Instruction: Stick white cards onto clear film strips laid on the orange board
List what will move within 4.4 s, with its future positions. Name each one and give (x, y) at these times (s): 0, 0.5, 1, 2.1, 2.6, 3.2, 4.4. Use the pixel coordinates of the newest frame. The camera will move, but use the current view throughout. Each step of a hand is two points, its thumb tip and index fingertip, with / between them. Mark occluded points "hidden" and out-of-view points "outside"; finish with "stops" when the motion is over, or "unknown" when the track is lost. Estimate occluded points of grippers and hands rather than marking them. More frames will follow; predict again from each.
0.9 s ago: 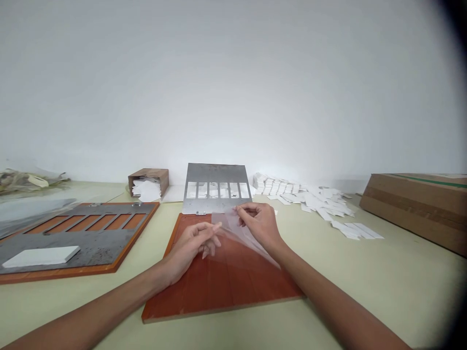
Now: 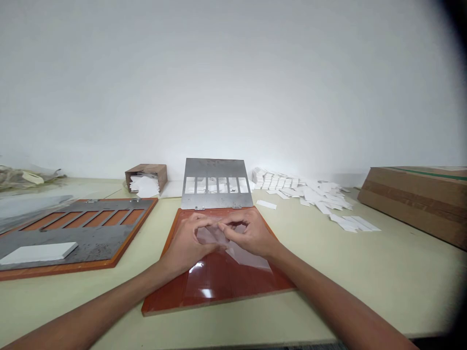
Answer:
clear plastic film sheet: (223, 257) (216, 250) (216, 249) (217, 246) (216, 244) (224, 247) (227, 247)
left hand: (225, 245)/(223, 234) (222, 227)/(214, 233) (217, 223)/(211, 227) (221, 236)/(216, 233) (237, 284)/(250, 270) (234, 293)/(250, 291) (237, 283)/(249, 288)
right hand: (221, 226)/(215, 234) (224, 251)/(228, 236) (227, 250)/(232, 241) (231, 242)/(237, 247) (230, 244)/(237, 246) (233, 242)/(240, 241) (236, 240)/(240, 239)

